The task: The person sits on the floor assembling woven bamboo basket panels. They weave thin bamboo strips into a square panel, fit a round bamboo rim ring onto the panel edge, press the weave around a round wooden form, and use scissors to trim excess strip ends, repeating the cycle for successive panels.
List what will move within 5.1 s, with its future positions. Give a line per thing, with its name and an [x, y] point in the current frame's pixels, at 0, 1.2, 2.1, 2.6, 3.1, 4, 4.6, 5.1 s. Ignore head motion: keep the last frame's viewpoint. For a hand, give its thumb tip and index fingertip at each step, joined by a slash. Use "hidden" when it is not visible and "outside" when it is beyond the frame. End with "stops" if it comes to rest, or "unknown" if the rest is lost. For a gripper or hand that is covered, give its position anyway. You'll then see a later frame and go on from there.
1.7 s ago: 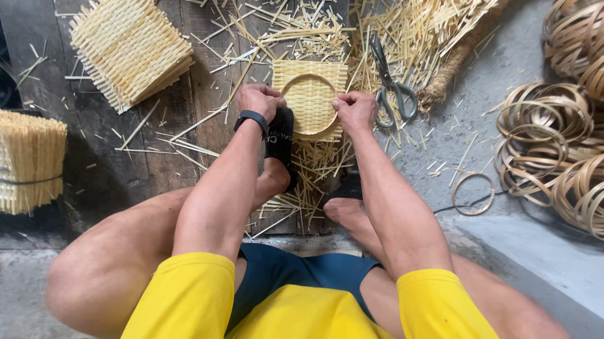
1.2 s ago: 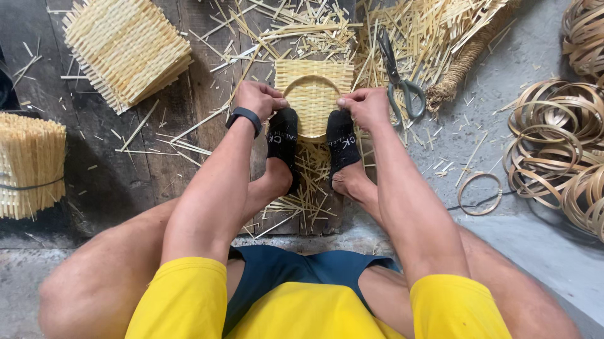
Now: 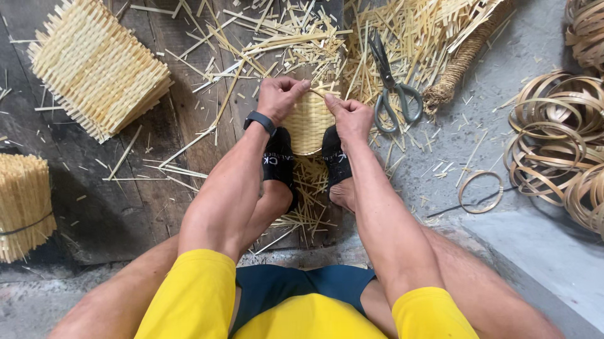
large metal scissors: [390, 85] [389, 88] [367, 132] [367, 121] [371, 114] [362, 110] stops
round wooden form with block handle: hidden [295, 112] [314, 111] [316, 113] [323, 114] [319, 119] [316, 117] [312, 115]
woven bamboo panel: [308, 118] [287, 103] [311, 105] [314, 108] [317, 107] [315, 111] stops
bamboo rim ring: [308, 121] [292, 112] [312, 109] [316, 111] [321, 111] [317, 117] [315, 115] [312, 114]
left hand: [322, 70]/[317, 78] [315, 114]/[275, 73] [314, 128]/[320, 88] [339, 127]/[329, 91] [331, 129]/[322, 85] [311, 133]/[333, 98] [327, 131]/[337, 98] [321, 134]/[337, 101]
right hand: [321, 87]/[328, 103] [382, 117]/[395, 96] [356, 146]/[363, 156] [368, 129]/[387, 119] [372, 121]/[392, 110] [369, 120]/[385, 109] [367, 113]/[379, 107] [376, 110]/[384, 110]

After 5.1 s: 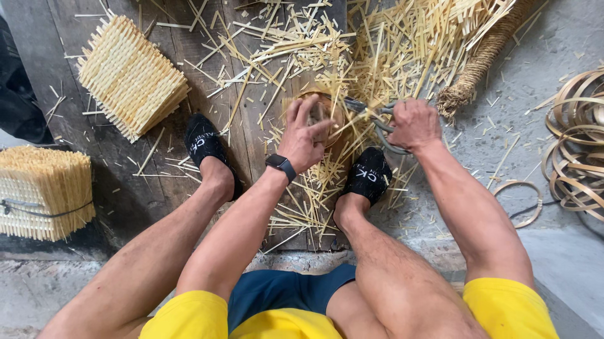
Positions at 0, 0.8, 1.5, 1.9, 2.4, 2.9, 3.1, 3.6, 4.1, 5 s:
large metal scissors: [373, 113] [365, 112] [376, 111] [367, 112] [368, 112] [407, 91] [405, 87] stops
round wooden form with block handle: [317, 118] [323, 121] [313, 116] [316, 119] [320, 122] [320, 124] [328, 137] [326, 134] [320, 129] [338, 114]
woven bamboo panel: [317, 115] [322, 117] hidden hidden hidden hidden hidden hidden hidden [330, 94]
bamboo rim ring: [317, 117] [322, 119] [313, 116] [317, 119] [321, 119] [322, 119] [330, 128] [328, 134] [321, 129] [329, 98]
left hand: [327, 137]/[342, 103] [330, 129]/[326, 81] [336, 133]/[340, 96] [328, 144]/[352, 116] [339, 139]/[335, 98] [318, 88]/[307, 80] [335, 100]/[335, 90] [315, 99]/[317, 96] [313, 138]/[317, 136] [326, 82]/[329, 73]
right hand: [391, 113]/[399, 113] [372, 122]/[390, 109] [381, 115]/[399, 114] [387, 112]/[394, 111] [379, 119]/[392, 112] [396, 110]/[421, 90] [347, 123]/[350, 112] [343, 123]/[342, 126] [336, 131]/[341, 136] [330, 119]/[333, 120]

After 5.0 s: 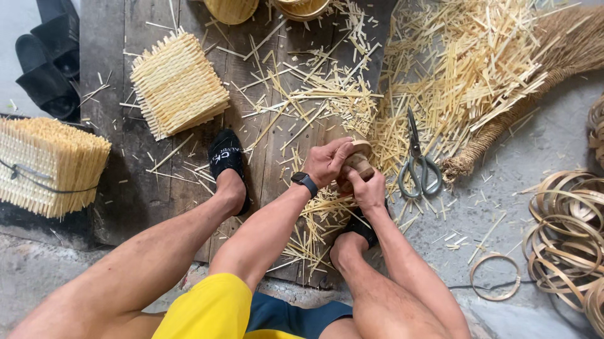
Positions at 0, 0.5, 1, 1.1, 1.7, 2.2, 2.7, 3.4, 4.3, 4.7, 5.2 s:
round wooden form with block handle: [356, 165] [357, 167] [367, 172] [363, 170] [328, 156] [327, 154] [326, 155] hidden hidden hidden hidden
woven bamboo panel: [357, 148] [334, 148] outside outside outside hidden hidden hidden hidden hidden hidden
bamboo rim ring: [355, 151] [334, 148] outside outside outside hidden hidden hidden hidden hidden hidden
woven bamboo panel: [178, 83] [178, 83] [178, 83] [178, 83] [178, 83] [175, 77] [175, 83] [329, 158] [333, 165] stops
bamboo rim ring: [494, 277] [494, 277] [494, 277] [494, 277] [494, 277] [494, 277] [494, 277] [494, 277] [504, 298] [404, 223] [389, 275]
stack of woven bamboo panels: [180, 87] [180, 87] [180, 87] [180, 87] [180, 87] [184, 82] [199, 92] [199, 108] stops
left hand: [356, 137]/[358, 130] [335, 111]/[333, 131] outside/[273, 11] [292, 38]/[307, 62] [267, 108]/[255, 82] [188, 103]/[190, 107] [172, 77]/[176, 79] [312, 153]/[298, 143] [252, 145]/[239, 129] [355, 151]/[364, 158] [370, 156]/[378, 193]
right hand: [347, 167]/[348, 168] [355, 168]/[352, 166] [376, 175]/[365, 170] [370, 172]/[358, 169] [341, 157]/[337, 151] [350, 164]/[343, 167] [356, 165]/[349, 167] [347, 164]/[351, 161] [468, 280]/[475, 282] [385, 236]/[386, 225] [378, 216]/[383, 208]

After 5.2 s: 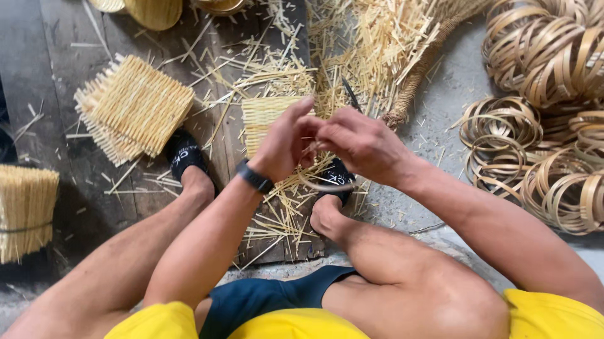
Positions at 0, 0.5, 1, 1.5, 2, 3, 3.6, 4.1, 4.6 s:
woven bamboo panel: [272, 122] [272, 122] [272, 122] [272, 122] [272, 122] [272, 122] [272, 122] [288, 126] [289, 126]
bamboo rim ring: [328, 162] [298, 167] [273, 135] [273, 137] [275, 127] [275, 130] [272, 129] [276, 128] [279, 128]
left hand: [304, 102]/[320, 135] [268, 88]/[289, 128] [256, 82]/[262, 97] [264, 89]/[258, 106] [259, 119]/[257, 115] [259, 124]/[256, 120] [260, 125]/[257, 119] [296, 102]/[297, 96] [296, 103]/[295, 98]
right hand: [323, 148]/[324, 138] [295, 121]/[300, 118] [340, 78]/[321, 103] [327, 95]/[325, 122] [305, 119]/[309, 116] [301, 121]/[303, 117] [299, 126]/[303, 120] [279, 149]/[276, 162] [279, 151]/[279, 159]

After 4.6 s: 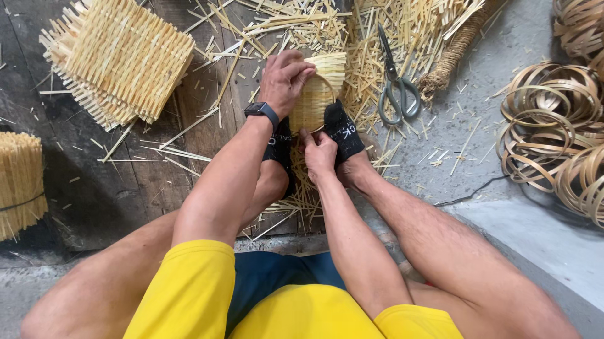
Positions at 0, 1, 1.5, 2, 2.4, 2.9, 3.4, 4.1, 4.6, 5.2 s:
large metal scissors: [394, 77] [394, 77] [394, 77] [403, 81] [387, 100] [373, 90] [371, 86] [366, 86] [359, 90] [363, 92]
round wooden form with block handle: hidden hidden [304, 87] [298, 94] [311, 92] [312, 94] [309, 91] [313, 96] [313, 103] [308, 102]
woven bamboo panel: [314, 92] [311, 94] [317, 111] [306, 88] [319, 87] [317, 87] [310, 80] [315, 85] [316, 95] [312, 92]
bamboo rim ring: [310, 103] [308, 101] [303, 97] [298, 94] [310, 92] [311, 94] [308, 91] [312, 95] [312, 102] [308, 101]
left hand: [324, 61]/[323, 54] [326, 55]/[315, 45] [301, 113]/[315, 107] [317, 103]/[317, 67] [309, 117]/[334, 81] [319, 114]/[317, 62] [325, 105]/[299, 53] [294, 108]/[323, 69] [316, 117]/[335, 86] [323, 122]/[318, 69]
right hand: [297, 117]/[297, 126] [323, 70]/[330, 79] [415, 93]/[422, 89] [384, 110]/[386, 100] [363, 119]/[384, 107] [362, 100]/[381, 96] [363, 104]/[383, 92] [369, 96]/[380, 94] [368, 95]/[372, 94] [368, 95]/[378, 96]

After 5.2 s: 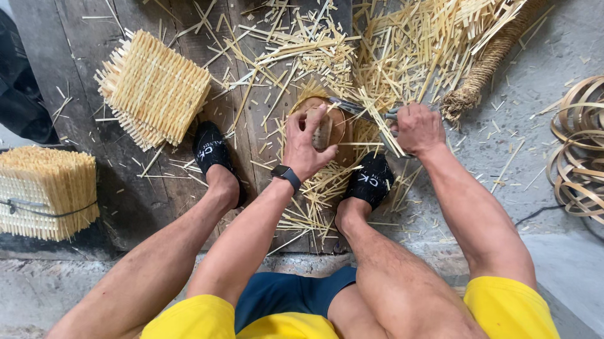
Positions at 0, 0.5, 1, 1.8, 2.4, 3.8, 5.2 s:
large metal scissors: [377, 115] [375, 118] [374, 115] [421, 83] stops
round wooden form with block handle: [319, 125] [320, 127] [322, 125] [327, 133] [335, 139] [341, 130] [310, 115]
woven bamboo panel: [317, 119] [319, 122] hidden hidden hidden [339, 112] outside
bamboo rim ring: [319, 124] [320, 126] [320, 123] [327, 130] [333, 141] [339, 114] outside
left hand: [336, 145]/[328, 93] [328, 141]/[333, 101] [320, 141]/[343, 111] [328, 102]/[316, 90] [332, 109]/[329, 107] [332, 98]/[335, 99] [236, 87]/[220, 58]
right hand: [390, 114]/[401, 115] [381, 119]/[400, 113] [382, 121]/[398, 110] [347, 126]/[351, 111] [349, 121]/[350, 122] [329, 131]/[334, 132] [324, 115]/[322, 115]

